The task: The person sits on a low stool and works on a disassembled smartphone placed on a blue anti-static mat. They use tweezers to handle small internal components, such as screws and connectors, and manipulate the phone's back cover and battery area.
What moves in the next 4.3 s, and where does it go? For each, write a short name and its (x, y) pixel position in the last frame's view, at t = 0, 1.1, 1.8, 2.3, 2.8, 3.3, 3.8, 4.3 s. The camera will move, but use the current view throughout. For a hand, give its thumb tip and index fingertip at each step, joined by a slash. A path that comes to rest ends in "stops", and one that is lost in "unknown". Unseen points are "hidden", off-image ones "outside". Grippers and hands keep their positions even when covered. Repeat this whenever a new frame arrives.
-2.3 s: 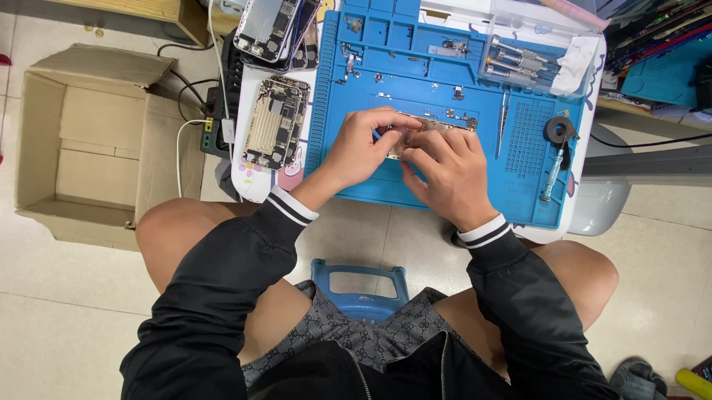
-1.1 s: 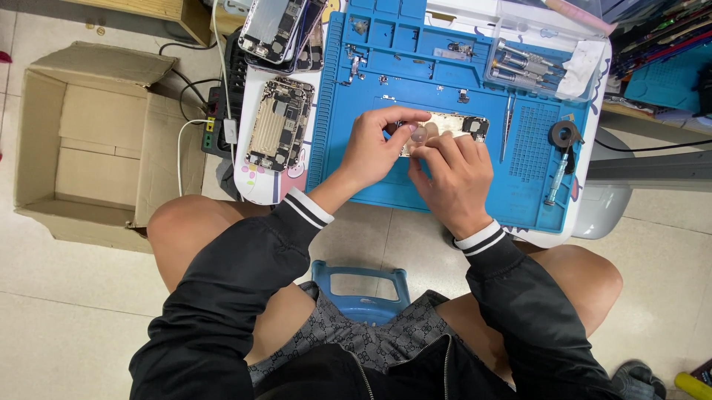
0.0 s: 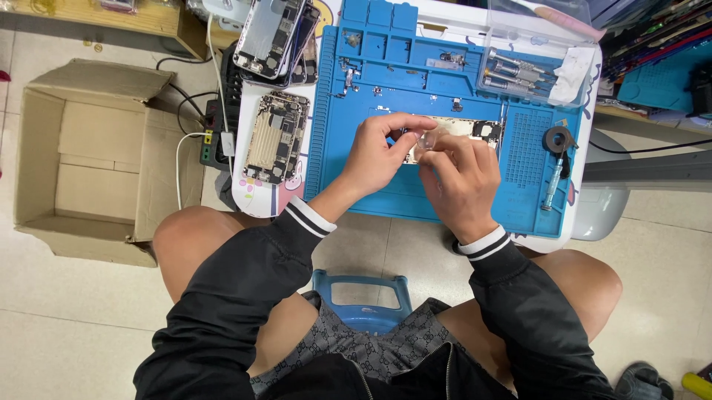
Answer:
open phone back housing: (452, 142) (427, 148) (422, 151) (420, 158) stops
angled antenna flex cable: (348, 76) (348, 76) (348, 76) (348, 76) (356, 66) (356, 111) stops
left hand: (417, 131)/(436, 120) (386, 129)/(402, 136) (344, 80)/(345, 70) (351, 83)/(349, 73) (346, 56)/(347, 56) (328, 72)/(340, 64) (341, 58)/(343, 61) (365, 69)/(367, 65)
right hand: (432, 150)/(426, 158) (453, 138)/(446, 135) (443, 151)/(439, 145) (443, 162)/(439, 156) (438, 163)/(435, 156) (438, 163)/(435, 156) (437, 167)/(435, 161) (441, 159)/(438, 152)

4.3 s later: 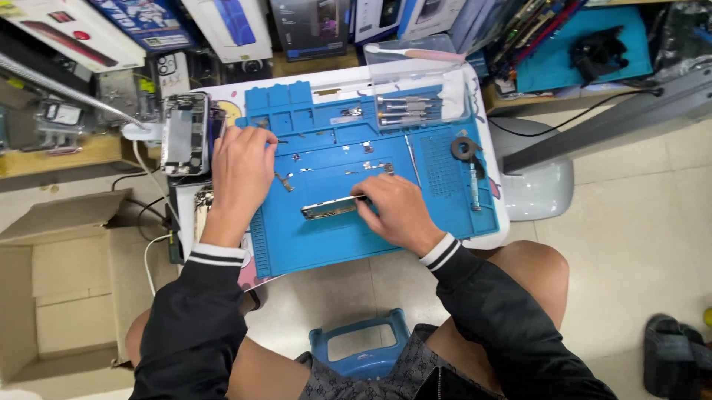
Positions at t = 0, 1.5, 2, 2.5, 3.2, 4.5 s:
left hand: (272, 147)/(272, 143) (303, 221)/(310, 218) (304, 229)/(310, 225) (293, 238)/(296, 222) (302, 235)/(303, 232) (305, 234)/(304, 234)
right hand: (359, 201)/(354, 196) (346, 195)/(346, 193) (319, 222)/(317, 225) (315, 221)/(318, 226) (312, 226)/(321, 230) (321, 234)/(318, 229)

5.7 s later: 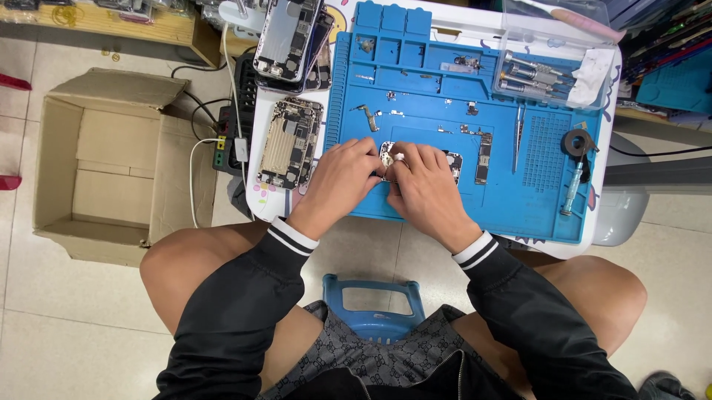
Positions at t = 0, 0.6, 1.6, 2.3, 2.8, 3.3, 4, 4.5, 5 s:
thin metal bracket strip: (365, 78) (365, 78) (365, 78) (365, 78) (365, 78) (365, 78) (365, 78) (365, 78) (403, 91)
left hand: (378, 180)/(377, 175) (377, 179)/(373, 179) (377, 177)/(373, 178) (378, 177)/(374, 178) (377, 178)/(377, 172) (375, 176)/(380, 166) (370, 151)/(372, 146) (360, 66)/(356, 67) (352, 66)/(355, 69)
right hand: (399, 185)/(398, 180) (398, 185)/(396, 179) (396, 185)/(392, 182) (397, 184)/(394, 181) (396, 184)/(395, 182) (396, 184)/(394, 180) (413, 170)/(416, 160) (450, 152)/(453, 144) (457, 148)/(460, 142)

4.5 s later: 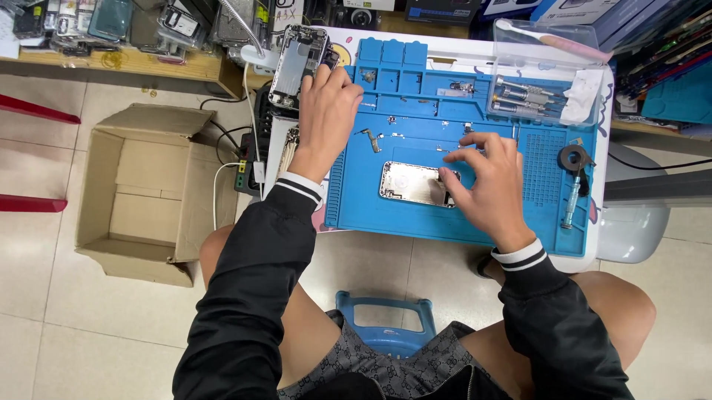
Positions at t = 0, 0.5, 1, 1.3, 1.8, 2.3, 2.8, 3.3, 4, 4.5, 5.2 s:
thin metal bracket strip: (368, 104) (400, 115) (442, 129) (439, 143) (440, 154) (446, 151) (419, 164) hidden hidden hidden hidden
left hand: (360, 95)/(356, 96) (354, 95)/(357, 97) (438, 136)/(439, 138) (439, 151)/(444, 151) (435, 153)/(440, 150) (439, 164)/(444, 161) (402, 164)/(407, 162) (390, 183)/(391, 177) (392, 185)/(393, 173) stops
right hand: (442, 169)/(445, 162) (448, 165)/(451, 160) (460, 146)/(454, 131) (439, 158)/(440, 141) (444, 160)/(442, 150) (450, 158)/(452, 140) (435, 166)/(432, 166) (407, 193)/(402, 193) (401, 195)/(397, 194) (403, 197)/(398, 195) (403, 201)/(398, 195)

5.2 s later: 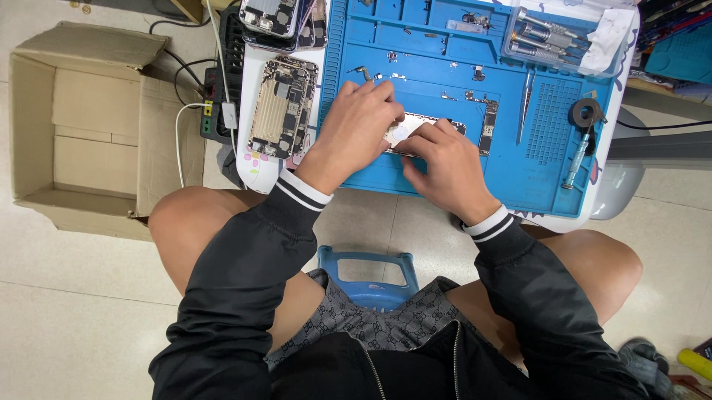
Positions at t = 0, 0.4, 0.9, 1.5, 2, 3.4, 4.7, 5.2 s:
left hand: (389, 141)/(397, 120) (386, 142)/(398, 122) (387, 144)/(401, 117) (389, 147)/(401, 117) (377, 151)/(380, 143) (378, 151)/(381, 154) (381, 149)/(383, 150) (383, 149)/(385, 148)

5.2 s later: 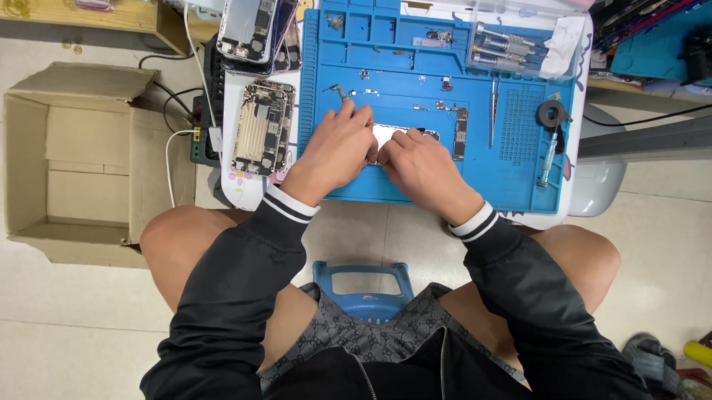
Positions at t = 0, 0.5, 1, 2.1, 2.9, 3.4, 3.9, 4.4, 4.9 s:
open phone back housing: (400, 144) (400, 146) (398, 144) (398, 131) (409, 135) stops
left hand: (363, 159)/(365, 157) (362, 160)/(373, 148) (360, 163)/(385, 122) (368, 153)/(395, 113) (374, 149)/(392, 132) (374, 147)/(393, 133) (374, 143)/(391, 134) (374, 149)/(394, 131) (369, 144)/(394, 130)
right hand: (391, 163)/(390, 161) (388, 162)/(390, 161) (392, 167)/(393, 161) (430, 116)/(428, 117) (397, 165)/(397, 156) (394, 162)/(396, 151) (395, 162)/(394, 150) (424, 145)/(420, 140) (489, 109)/(499, 108)

